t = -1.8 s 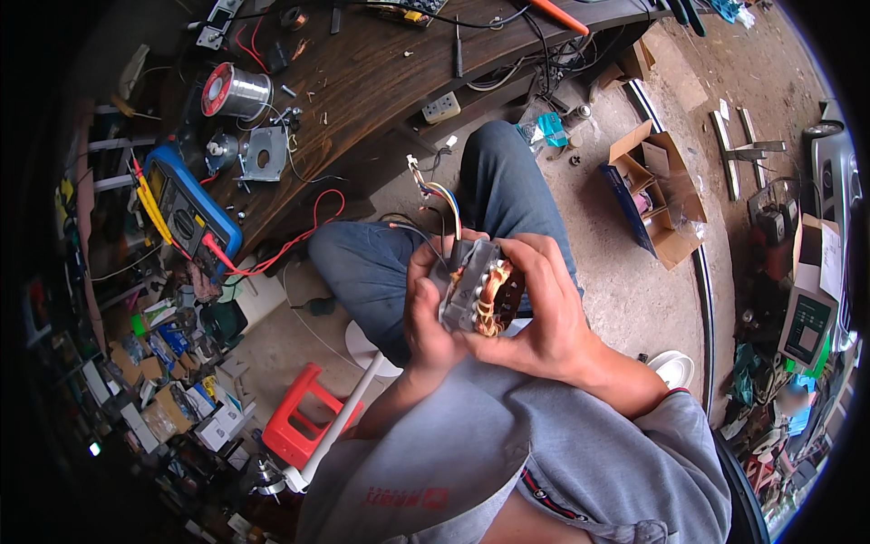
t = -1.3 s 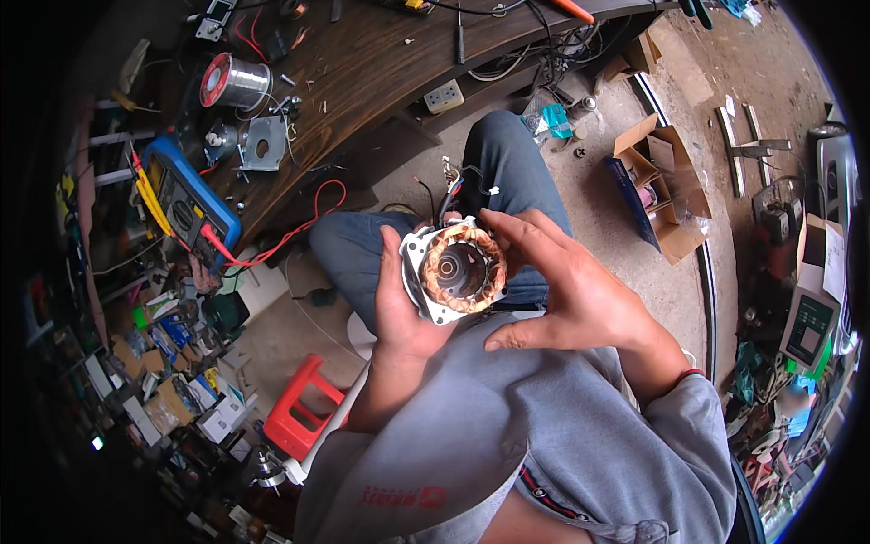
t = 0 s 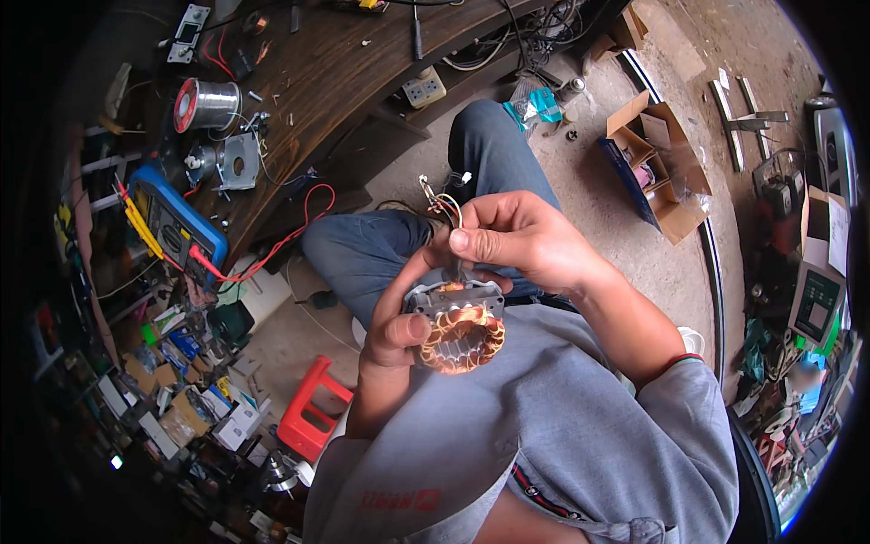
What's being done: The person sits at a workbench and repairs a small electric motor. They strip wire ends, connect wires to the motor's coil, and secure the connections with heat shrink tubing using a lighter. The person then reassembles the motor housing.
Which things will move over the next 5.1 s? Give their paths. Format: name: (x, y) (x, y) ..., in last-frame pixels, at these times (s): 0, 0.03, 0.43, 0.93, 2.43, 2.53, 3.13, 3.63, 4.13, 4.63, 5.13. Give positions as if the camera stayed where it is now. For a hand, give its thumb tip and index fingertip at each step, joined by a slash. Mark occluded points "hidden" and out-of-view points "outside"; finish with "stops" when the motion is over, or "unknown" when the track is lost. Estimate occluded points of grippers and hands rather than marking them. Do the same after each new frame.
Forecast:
motor stator with copper coils, metal cover and wires: (457, 324) (457, 323) (458, 317) (459, 315) (456, 322) (457, 321) (461, 311) (466, 311) (489, 272) (490, 272) (426, 247)
left hand: (422, 321)/(463, 232) (422, 321)/(463, 232) (428, 318)/(458, 246) (433, 320)/(454, 255) (421, 321)/(443, 267) (420, 319)/(440, 265) (437, 323)/(443, 243) (434, 324)/(444, 246) (475, 338)/(436, 233) (471, 320)/(440, 233) (374, 263)/(397, 208)
right hand: (450, 236)/(466, 259) (449, 236)/(467, 259) (458, 242)/(477, 251) (459, 254)/(478, 258) (458, 260)/(460, 262) (460, 260)/(459, 260) (483, 337)/(492, 267) (480, 335)/(498, 264) (484, 311)/(520, 233) (483, 318)/(519, 234) (474, 326)/(464, 209)

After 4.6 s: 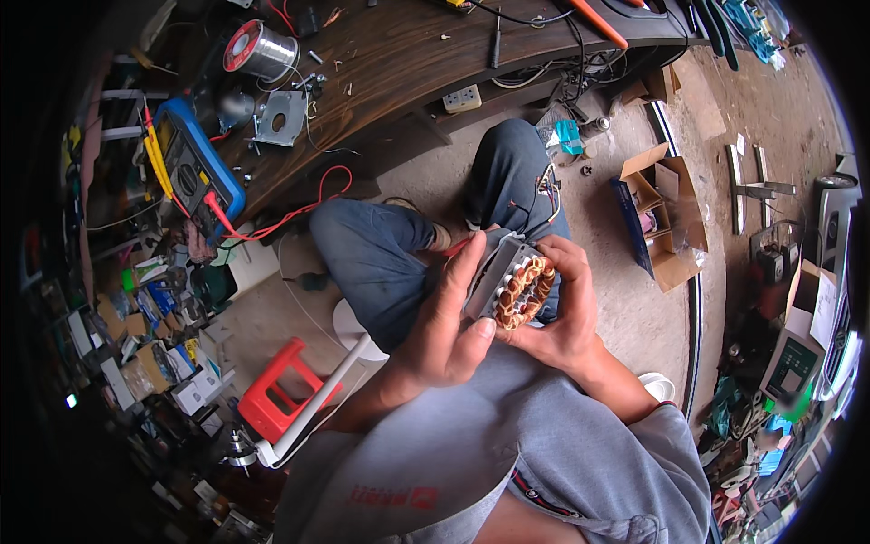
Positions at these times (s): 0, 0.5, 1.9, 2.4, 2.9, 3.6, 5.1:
motor stator with copper coils, metal cover and wires: (510, 280) (453, 245) (465, 251) (476, 285) (481, 282) (418, 275) (434, 305)
left hand: (484, 323)/(471, 233) (398, 250)/(428, 202) (428, 275)/(425, 203) (463, 334)/(441, 260) (459, 326)/(439, 251) (352, 292)/(374, 221) (381, 346)/(387, 281)
right hand: (489, 325)/(544, 250) (484, 330)/(500, 216) (476, 311)/(508, 220) (510, 335)/(514, 238) (525, 305)/(517, 241) (467, 308)/(480, 279) (498, 291)/(486, 273)

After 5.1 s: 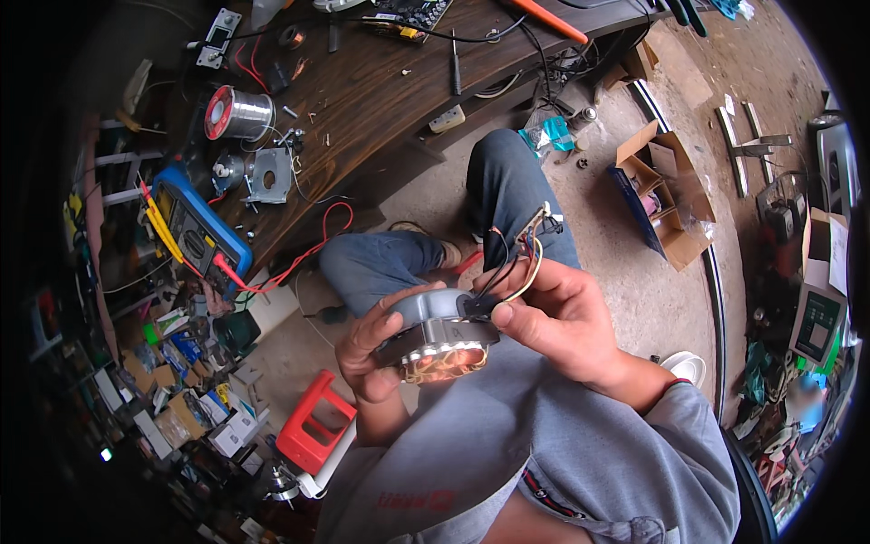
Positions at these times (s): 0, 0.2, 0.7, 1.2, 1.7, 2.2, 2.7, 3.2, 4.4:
motor stator with copper coils, metal cover and wires: (438, 335) (442, 336) (442, 330) (454, 325) (434, 309) (375, 374) (360, 441) (331, 448) (274, 426)
left hand: (397, 377)/(390, 318) (398, 378)/(400, 311) (397, 361)/(397, 288) (414, 348)/(425, 281) (389, 327)/(393, 267) (350, 396)/(347, 364) (363, 453)/(346, 438) (336, 469)/(320, 444) (312, 465)/(305, 459)
right hand: (495, 313)/(482, 297) (497, 316)/(485, 299) (490, 301)/(496, 299) (495, 290)/(477, 273) (465, 259)/(462, 260) (425, 405)/(363, 340) (385, 463)/(342, 430) (348, 463)/(314, 437) (283, 427)/(269, 419)

